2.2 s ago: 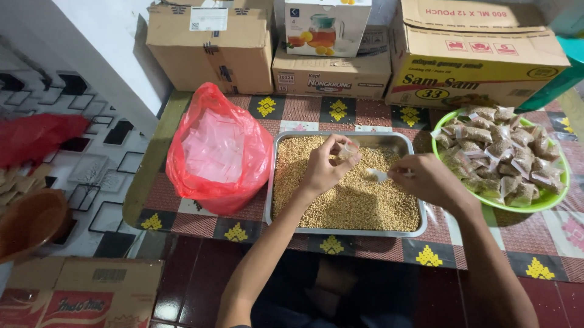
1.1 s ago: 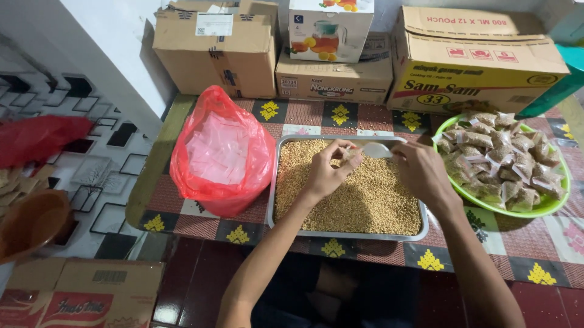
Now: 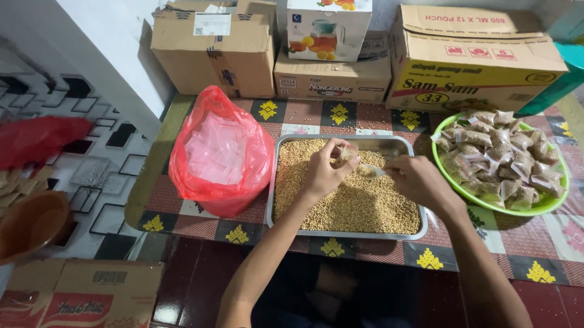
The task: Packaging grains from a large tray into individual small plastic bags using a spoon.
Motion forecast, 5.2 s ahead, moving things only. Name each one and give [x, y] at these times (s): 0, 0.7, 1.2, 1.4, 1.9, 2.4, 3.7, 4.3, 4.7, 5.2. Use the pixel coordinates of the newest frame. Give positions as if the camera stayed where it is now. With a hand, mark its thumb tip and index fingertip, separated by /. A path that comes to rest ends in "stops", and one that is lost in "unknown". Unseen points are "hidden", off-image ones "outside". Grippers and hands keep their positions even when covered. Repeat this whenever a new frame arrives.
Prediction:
white plastic spoon: [376, 171] [375, 149] [371, 168] [383, 136] [370, 131] [367, 137] [377, 135] [364, 136] [366, 138] [372, 139]
left hand: [360, 162]/[350, 151] [361, 171]/[354, 158] [360, 164]/[351, 153] [363, 167]/[353, 154] [365, 170]/[359, 158] stops
right hand: [391, 174]/[385, 175] [386, 152]/[385, 152] [385, 176]/[383, 176] [392, 152]/[389, 143] [363, 144]/[370, 138] [358, 149]/[363, 146] [363, 146]/[371, 144] [354, 151]/[363, 151] [358, 152]/[363, 151] [363, 150]/[367, 149]

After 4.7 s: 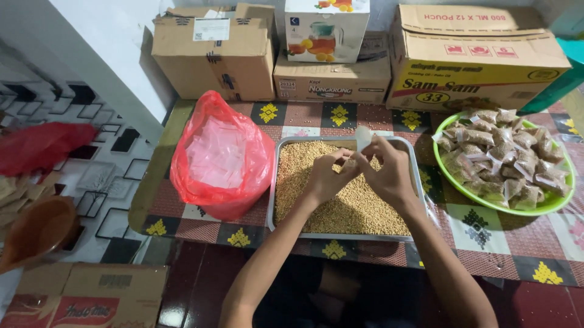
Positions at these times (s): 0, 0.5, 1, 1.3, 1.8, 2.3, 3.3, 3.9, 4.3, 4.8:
white plastic spoon: [364, 140] [370, 141] [365, 142] [365, 142] [364, 148] [382, 140] hidden [355, 159] stops
left hand: [365, 170]/[360, 161] [365, 169]/[359, 161] [366, 171]/[360, 163] [364, 167]/[358, 162] [364, 172]/[359, 165] [366, 173]/[361, 165] [357, 173]/[358, 162] [350, 165]/[352, 165] stops
right hand: [356, 154]/[361, 153] [361, 152]/[365, 151] [356, 157]/[361, 153] [355, 156]/[360, 154] [358, 157]/[359, 152] [369, 148]/[374, 146] [359, 168]/[359, 166] stops

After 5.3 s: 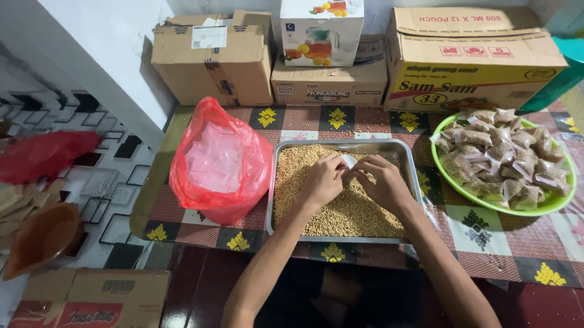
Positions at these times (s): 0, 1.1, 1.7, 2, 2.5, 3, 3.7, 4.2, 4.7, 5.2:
small clear plastic bag: [349, 175] [350, 174] [351, 175] [350, 176] [351, 175] [353, 173] [353, 170] [358, 177] [377, 169] [529, 144]
left hand: [343, 173]/[346, 172] [347, 168]/[347, 169] [349, 171]/[352, 170] [346, 173]/[349, 173] [349, 172]/[352, 172] [350, 168]/[353, 168] [358, 172]/[355, 164] [353, 185]/[362, 173] [363, 182]/[364, 161] [299, 198]/[296, 172]
right hand: [354, 173]/[352, 172] [360, 170]/[358, 166] [357, 171]/[356, 169] [357, 173]/[355, 172] [357, 174]/[356, 172] [360, 169]/[359, 169] [360, 168]/[361, 168] [368, 177]/[367, 172] [392, 171]/[387, 167] [559, 143]/[552, 152]

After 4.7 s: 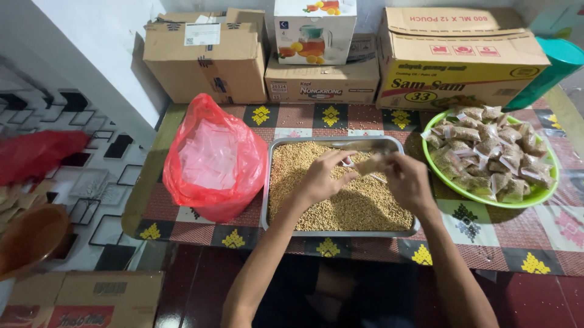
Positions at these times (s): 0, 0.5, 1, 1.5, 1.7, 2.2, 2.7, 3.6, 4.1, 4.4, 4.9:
small clear plastic bag: [370, 165] [515, 139] hidden hidden hidden hidden hidden hidden hidden hidden hidden
small clear plastic bag: hidden hidden hidden [214, 177] [210, 174] [330, 136] [342, 140] [346, 138] [346, 137] [345, 137] [344, 150]
left hand: [357, 177]/[358, 156] [296, 193]/[292, 167] [227, 186]/[218, 161] [225, 174]/[220, 173] [224, 170]/[216, 171] [322, 145]/[317, 141] [334, 144]/[335, 135] [328, 144]/[334, 143] [331, 140]/[337, 129] [336, 144]/[334, 115] [345, 161]/[348, 139]
right hand: [385, 167]/[381, 163] [543, 137]/[536, 147] [491, 142]/[492, 149] [390, 147]/[391, 144] [377, 147]/[378, 143] [351, 141]/[341, 139] [351, 143]/[352, 143] [357, 141]/[359, 143] [358, 140]/[359, 141] [358, 141]/[360, 143] [349, 156]/[352, 156]

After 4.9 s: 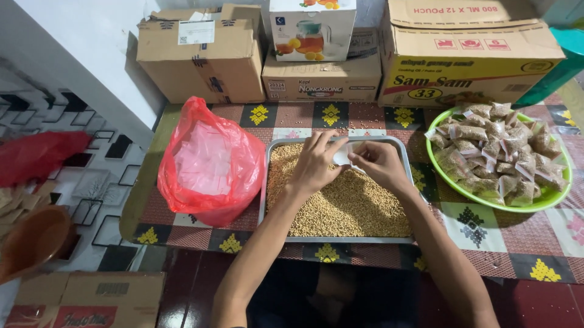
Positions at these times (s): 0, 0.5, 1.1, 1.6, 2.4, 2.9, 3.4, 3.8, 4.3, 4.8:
white plastic spoon: [351, 165] [351, 165] [367, 159] [355, 181] [360, 158] [386, 167] [363, 189] [373, 164] [349, 162] [391, 157]
small clear plastic bag: [344, 153] [340, 155] [331, 153] [331, 155] [336, 164] [337, 161] [333, 160] [334, 162] [335, 167] [332, 162]
left hand: [345, 164]/[348, 141] [344, 160]/[341, 148] [340, 158]/[335, 146] [340, 158]/[334, 148] [344, 172]/[339, 158] [345, 171]/[338, 156] [343, 170]/[337, 154] [338, 173]/[337, 157] [348, 179]/[343, 161] [342, 171]/[337, 157]
right hand: [349, 160]/[351, 160] [355, 162]/[358, 160] [379, 169]/[377, 160] [364, 186]/[365, 186] [374, 160]/[381, 163] [400, 171]/[402, 175] [371, 193]/[369, 190] [387, 167]/[382, 162] [360, 157]/[357, 154] [398, 164]/[399, 158]

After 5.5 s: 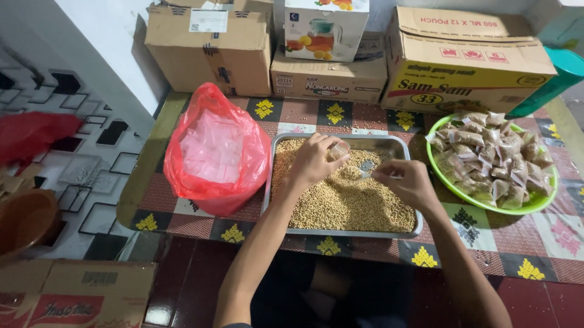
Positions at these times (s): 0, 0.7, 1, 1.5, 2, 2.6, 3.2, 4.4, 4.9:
white plastic spoon: [367, 174] [369, 156] [371, 152] [364, 182] [379, 169] [366, 146] [380, 144] [366, 179] [368, 180]
small clear plastic bag: [337, 152] [343, 161] [343, 159] [341, 153] [341, 158] [343, 156] [347, 160] [342, 170] [341, 170]
left hand: [346, 160]/[340, 148] [355, 168]/[347, 157] [351, 166]/[346, 156] [350, 158]/[341, 153] [351, 163]/[340, 155] [352, 164]/[341, 156] [355, 169]/[347, 162] [339, 163]/[342, 157] [334, 175]/[332, 175]
right hand: [375, 179]/[375, 174] [378, 160]/[377, 155] [376, 159]/[378, 155] [372, 185]/[368, 178] [389, 173]/[387, 165] [372, 151]/[373, 150] [382, 167]/[381, 153] [380, 189]/[375, 187] [380, 195]/[377, 192]

